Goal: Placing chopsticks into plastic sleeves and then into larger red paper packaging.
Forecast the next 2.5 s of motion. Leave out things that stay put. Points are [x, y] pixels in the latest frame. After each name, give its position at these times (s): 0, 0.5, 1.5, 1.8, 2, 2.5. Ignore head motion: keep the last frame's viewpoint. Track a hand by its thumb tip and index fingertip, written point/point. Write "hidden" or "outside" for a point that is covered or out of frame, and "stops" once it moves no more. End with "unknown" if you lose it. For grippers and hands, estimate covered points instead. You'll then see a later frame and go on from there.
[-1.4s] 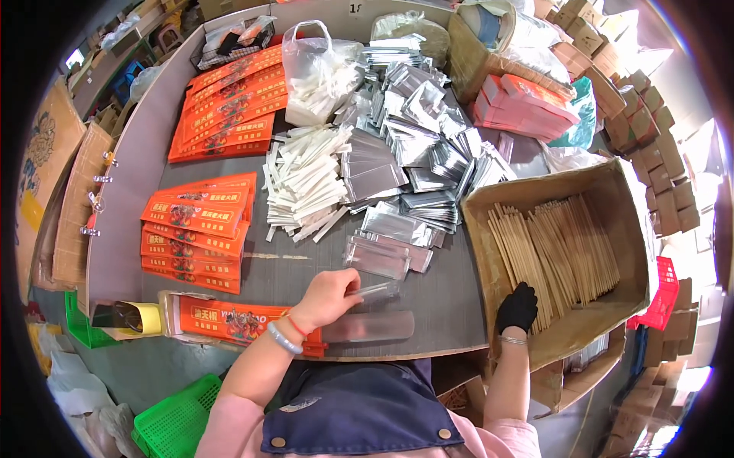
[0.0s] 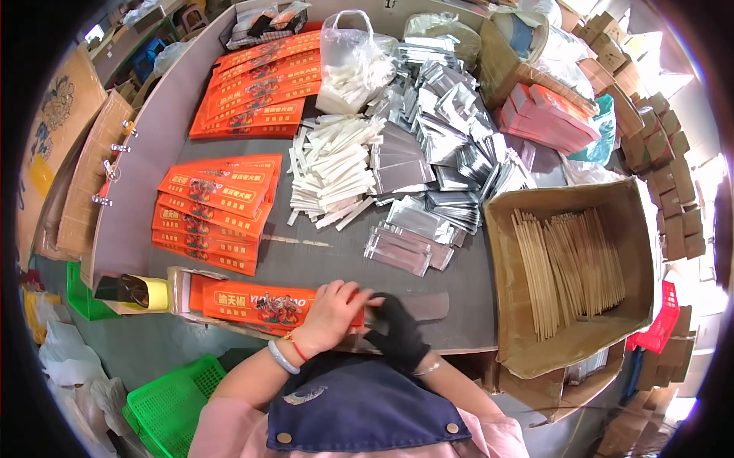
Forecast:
flat translucent insertion guide: [413, 307] [396, 302] [388, 316] stops
red paper chopstick package: [273, 307] [209, 194] stops
clear plastic sleeve: [397, 254] [397, 254] [397, 254] [397, 254] [399, 266] [386, 316]
small white paper packet: hidden hidden [351, 252] [358, 270] [363, 282] [376, 314]
left hand: [357, 323]/[368, 297] [325, 296]/[304, 258] [344, 255]/[341, 252] [366, 265]/[365, 259] [378, 273]/[383, 259] [362, 324]/[359, 304]
right hand: [368, 331]/[376, 300] [416, 327]/[436, 297] [522, 300]/[538, 297] [519, 304]/[528, 299] [521, 303]/[529, 299] [525, 299]/[531, 296]

